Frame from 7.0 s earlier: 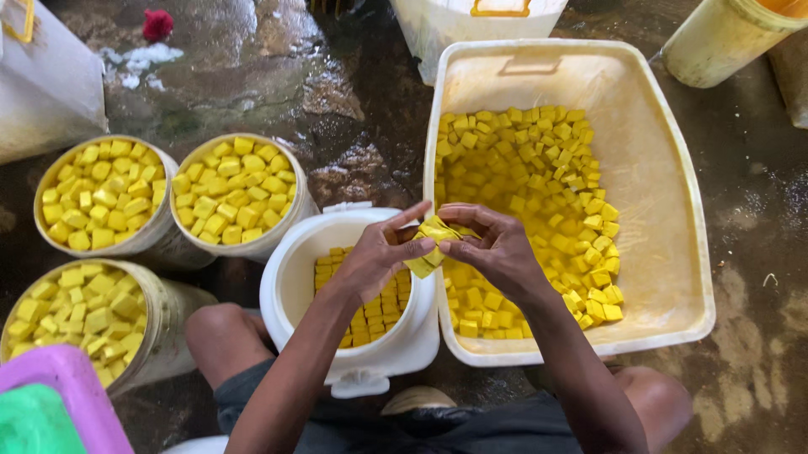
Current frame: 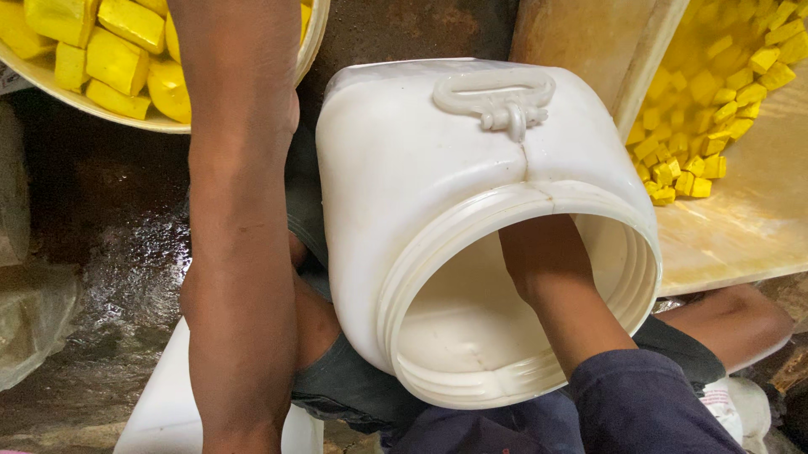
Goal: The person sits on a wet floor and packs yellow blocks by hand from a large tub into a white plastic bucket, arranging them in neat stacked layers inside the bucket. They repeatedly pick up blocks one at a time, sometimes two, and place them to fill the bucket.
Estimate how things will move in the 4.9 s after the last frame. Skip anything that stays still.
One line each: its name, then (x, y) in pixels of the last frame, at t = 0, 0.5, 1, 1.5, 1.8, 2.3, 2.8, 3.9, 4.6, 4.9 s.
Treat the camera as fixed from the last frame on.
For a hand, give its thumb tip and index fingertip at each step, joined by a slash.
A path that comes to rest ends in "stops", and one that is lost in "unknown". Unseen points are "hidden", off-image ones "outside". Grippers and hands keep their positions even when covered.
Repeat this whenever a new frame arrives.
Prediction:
right hand: (476, 144)/(479, 138) (468, 145)/(471, 143) (457, 128)/(460, 131) (430, 83)/(434, 90) (397, 112)/(405, 117) (711, 270)/(681, 230) outside outside outside outside

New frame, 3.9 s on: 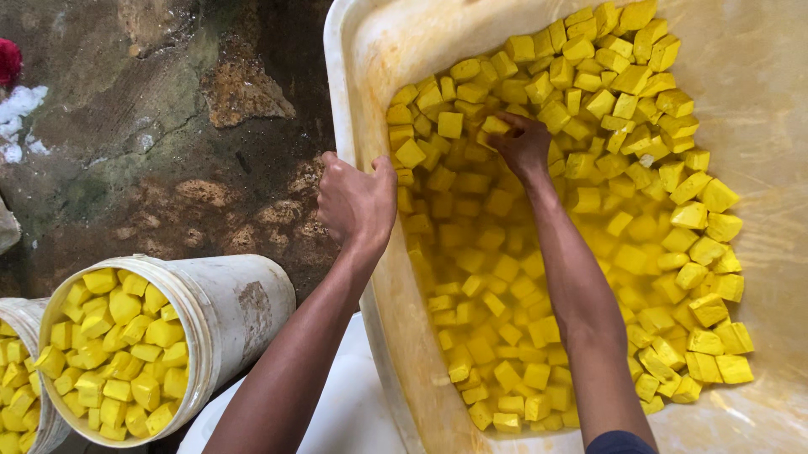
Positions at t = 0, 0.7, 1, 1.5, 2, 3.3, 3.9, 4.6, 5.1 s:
second handful of yellow blocks: (495, 129) (443, 121) (465, 126) (417, 151) (427, 138) (449, 171) (303, 400) outside outside
left hand: (376, 163)/(343, 169) (375, 169)/(333, 167) (374, 165)/(338, 171) (376, 164)/(336, 169) (377, 162)/(338, 170) (375, 146)/(327, 153) (218, 379)/(301, 352) outside outside
right hand: (484, 138)/(494, 113) (443, 131)/(440, 100) (452, 133)/(466, 111) (408, 158)/(424, 132) (412, 144)/(430, 114) (443, 175)/(460, 140) outside/(291, 371) outside outside

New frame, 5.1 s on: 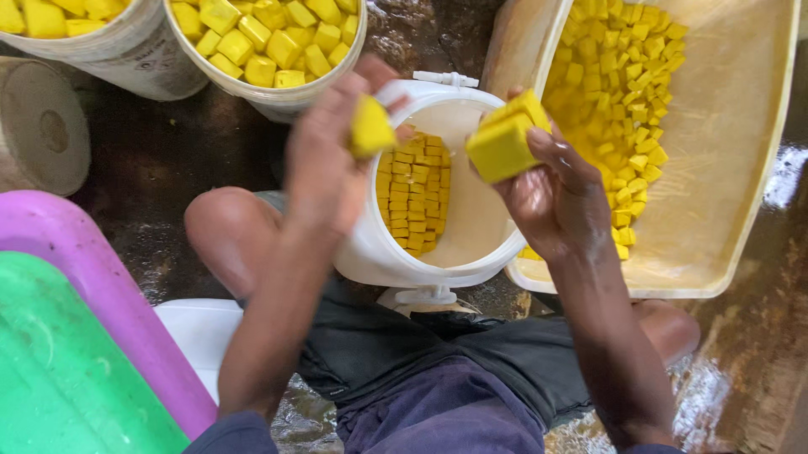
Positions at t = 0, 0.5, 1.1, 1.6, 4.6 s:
single yellow block: (371, 127) (339, 31) (364, 33) (360, 31) hidden
left hand: (348, 84)/(370, 74) outside outside/(356, 1) outside unknown
right hand: (537, 134)/(507, 98) (417, 144)/(436, 118) (433, 170)/(446, 149) (444, 176)/(457, 157) (449, 251)/(445, 246)

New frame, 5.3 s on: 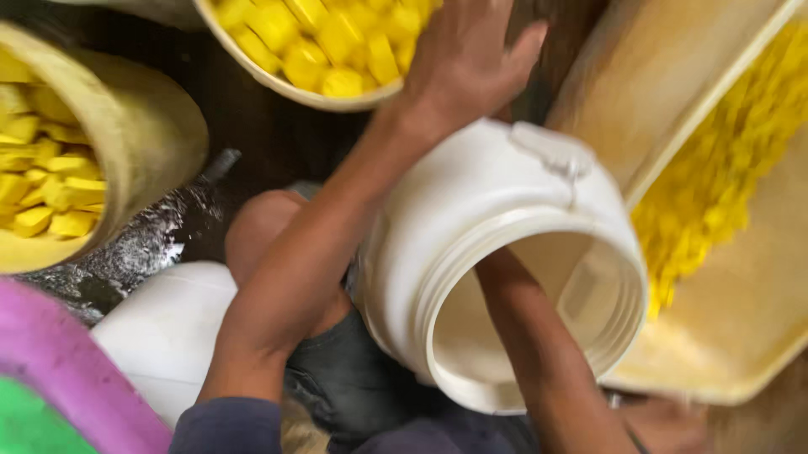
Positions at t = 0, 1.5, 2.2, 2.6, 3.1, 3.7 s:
third handful of yellow blocks: hidden hidden hidden (660, 110) (653, 110) (622, 88)
right hand: (453, 220)/(452, 211) (589, 166)/(603, 147) (555, 179)/(560, 152) (646, 102)/(673, 91) (635, 99)/(684, 93) (613, 72)/(660, 84)

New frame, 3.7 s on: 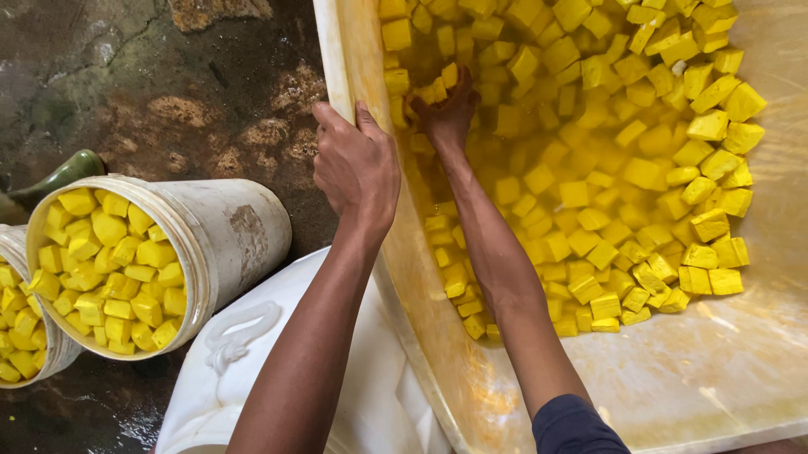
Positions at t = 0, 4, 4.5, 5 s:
right hand: (410, 88)/(469, 50) (397, 357)/(395, 327) (396, 349)/(395, 323) (393, 342)/(394, 321)

